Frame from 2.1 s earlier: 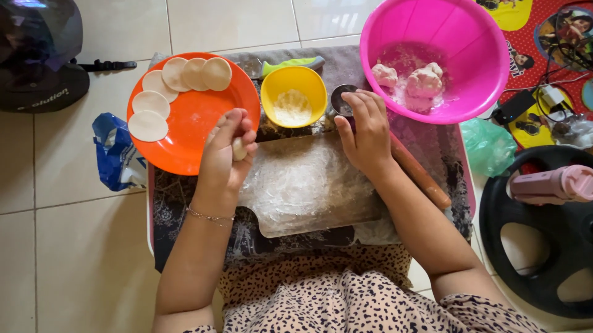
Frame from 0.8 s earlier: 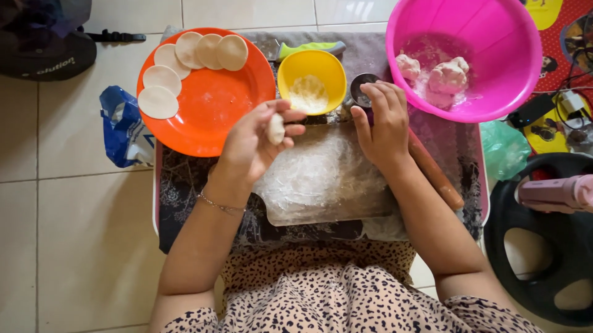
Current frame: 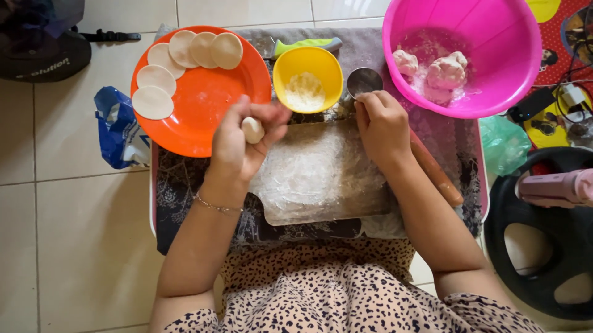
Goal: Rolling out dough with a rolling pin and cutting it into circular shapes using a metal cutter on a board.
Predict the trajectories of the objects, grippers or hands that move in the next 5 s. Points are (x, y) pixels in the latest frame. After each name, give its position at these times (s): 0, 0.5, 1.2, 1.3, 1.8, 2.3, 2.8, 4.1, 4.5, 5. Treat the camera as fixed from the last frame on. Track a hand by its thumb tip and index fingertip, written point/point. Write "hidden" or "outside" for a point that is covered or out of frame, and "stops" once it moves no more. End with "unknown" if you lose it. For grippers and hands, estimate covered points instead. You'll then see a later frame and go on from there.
small piece of dough: (252, 130) (252, 130) (251, 130) (251, 130) (312, 153) (334, 141) (323, 147) (324, 153) stops
left hand: (238, 92)/(257, 108) (212, 94)/(238, 123) (220, 90)/(237, 124) (246, 95)/(258, 109) (306, 119)/(334, 113) (323, 149)/(314, 156) (323, 145)/(320, 165) (317, 149)/(323, 174) (307, 136)/(314, 173) (321, 149)/(314, 173)
right hand: (356, 102)/(357, 100) (354, 100)/(360, 93) (357, 102)/(362, 94) (353, 106)/(359, 105) (307, 158)/(316, 176) (325, 135)/(333, 157) (329, 130)/(342, 168) (318, 143)/(338, 174) (316, 159)/(337, 181) (330, 141)/(338, 170)

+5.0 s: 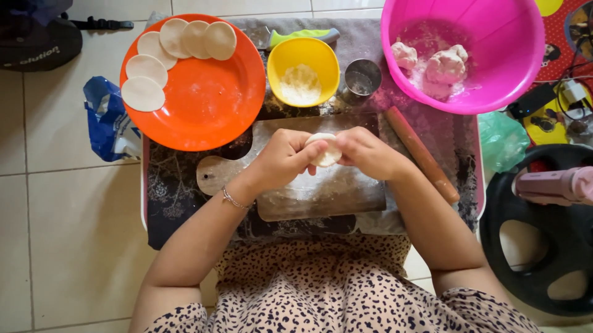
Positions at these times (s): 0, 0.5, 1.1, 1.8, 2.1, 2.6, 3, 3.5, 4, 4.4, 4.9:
small piece of dough: (324, 150) (326, 153) (337, 154) (342, 145) (342, 145) (331, 161) (325, 154) (326, 154) (313, 143) (310, 132) (318, 148)
left hand: (324, 144)/(316, 169) (334, 168)/(324, 179) (315, 187)/(301, 187) (321, 190)/(310, 195) (317, 186)/(308, 195) (328, 168)/(322, 182) (335, 172)/(324, 188) (332, 161)/(323, 185) (295, 122)/(310, 157) (296, 137)/(305, 145) (320, 156)/(315, 166)
right hand: (333, 136)/(340, 166) (321, 157)/(332, 173) (331, 139)/(349, 164) (340, 128)/(344, 154) (338, 127)/(343, 153) (331, 145)/(343, 163) (321, 145)/(339, 168) (322, 148)/(333, 178) (305, 154)/(330, 149) (331, 131)/(339, 131) (320, 148)/(330, 165)

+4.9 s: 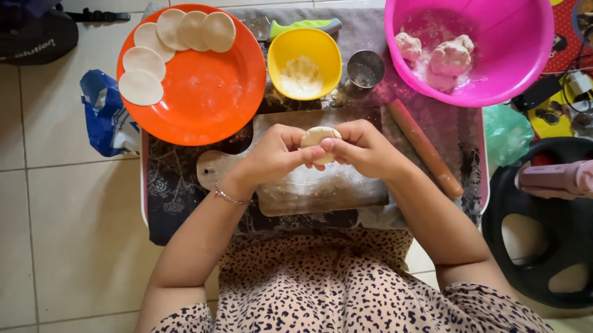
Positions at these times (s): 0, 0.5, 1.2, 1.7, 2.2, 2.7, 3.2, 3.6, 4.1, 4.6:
small piece of dough: (321, 144) (316, 146) (322, 162) (329, 158) (328, 158) (329, 156) (328, 154) (326, 157) (327, 155) (326, 150)
left hand: (323, 152)/(317, 162) (320, 147)/(313, 163) (329, 168)/(316, 180) (328, 167)/(321, 177) (323, 168)/(317, 179) (321, 169)/(317, 181) (323, 169)/(318, 181) (321, 168)/(316, 177) (322, 155)/(314, 175) (321, 157)/(318, 157)
right hand: (322, 143)/(333, 161) (328, 146)/(332, 167) (323, 152)/(333, 173) (325, 143)/(339, 168) (317, 155)/(344, 174) (320, 156)/(337, 175) (320, 161)/(337, 175) (327, 145)/(341, 171) (327, 142)/(338, 166) (323, 139)/(331, 149)

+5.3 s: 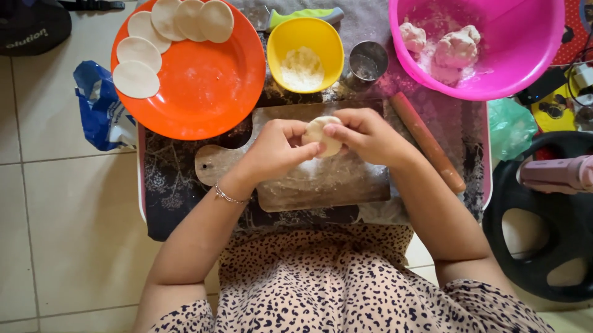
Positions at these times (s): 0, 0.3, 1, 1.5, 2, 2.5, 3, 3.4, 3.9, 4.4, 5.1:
small piece of dough: (323, 136) (322, 136) (319, 133) (320, 135) (325, 133) (318, 128) (346, 159) (349, 157) (340, 142) stops
wooden rolling pin: (427, 142) (427, 142) (427, 142) (427, 142) (427, 142) (427, 142) (425, 139) (434, 138) (362, 149) (343, 149) (339, 151)
left hand: (320, 149)/(318, 144) (317, 141)/(315, 139) (317, 133)/(316, 121) (313, 126)/(315, 128) (320, 132)/(317, 133) (311, 133)/(308, 119) (341, 152)/(347, 146) (348, 149)/(350, 138) (300, 131)/(311, 112) (311, 158)/(312, 142) (312, 132)/(307, 116)
right hand: (324, 131)/(336, 146) (323, 135)/(334, 145) (317, 149)/(329, 150) (322, 139)/(328, 151) (327, 127)/(337, 139) (328, 120)/(330, 113) (415, 153)/(430, 133) (428, 154)/(439, 135) (371, 160)/(366, 140) (372, 151)/(369, 128) (368, 132)/(370, 122)

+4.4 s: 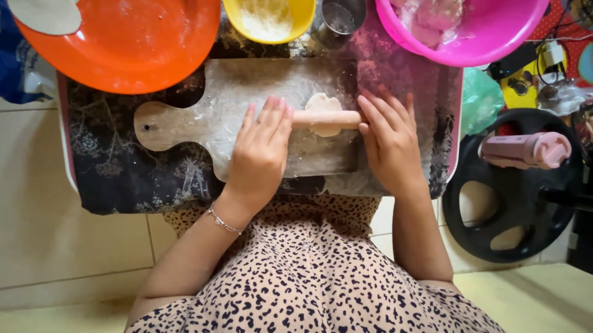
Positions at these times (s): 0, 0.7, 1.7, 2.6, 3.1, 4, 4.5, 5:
wooden rolling pin: (329, 119) (324, 121) (323, 118) (330, 125) (330, 122) (326, 131) (324, 143) (330, 137)
left hand: (292, 127)/(294, 108) (294, 96)/(289, 75) (286, 94)/(263, 38) (305, 111)/(276, 58) (299, 103)/(282, 46) (298, 117)/(276, 68) (301, 137)/(276, 88) (300, 147)/(294, 129)
right hand: (360, 123)/(359, 96) (358, 101)/(361, 89) (353, 82)/(370, 45) (357, 103)/(375, 65) (354, 103)/(373, 59) (347, 115)/(365, 73) (345, 136)/(366, 95) (360, 151)/(369, 129)

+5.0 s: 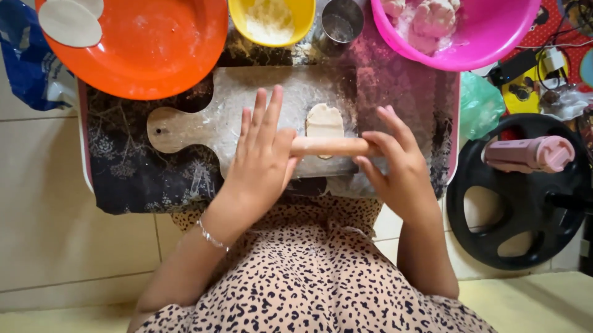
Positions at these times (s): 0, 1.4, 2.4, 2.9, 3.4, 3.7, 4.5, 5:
small piece of dough: (325, 130) (325, 130) (325, 130) (325, 130) (325, 130) (325, 130) (338, 130) (347, 95)
wooden rolling pin: (325, 146) (328, 118) (325, 123) (324, 134) (325, 139) (323, 153) (429, 132) (437, 125)
left hand: (297, 156)/(291, 138) (308, 78)/(274, 27) (305, 87)/(273, 37) (307, 108)/(280, 58) (310, 119)/(285, 70) (308, 150)/(289, 102) (330, 128)/(325, 105) (348, 103)/(343, 107)
right hand: (356, 159)/(364, 138) (351, 81)/(369, 50) (346, 83)/(366, 53) (346, 104)/(366, 71) (344, 117)/(365, 80) (343, 147)/(364, 110) (432, 153)/(448, 138) (436, 147)/(452, 135)

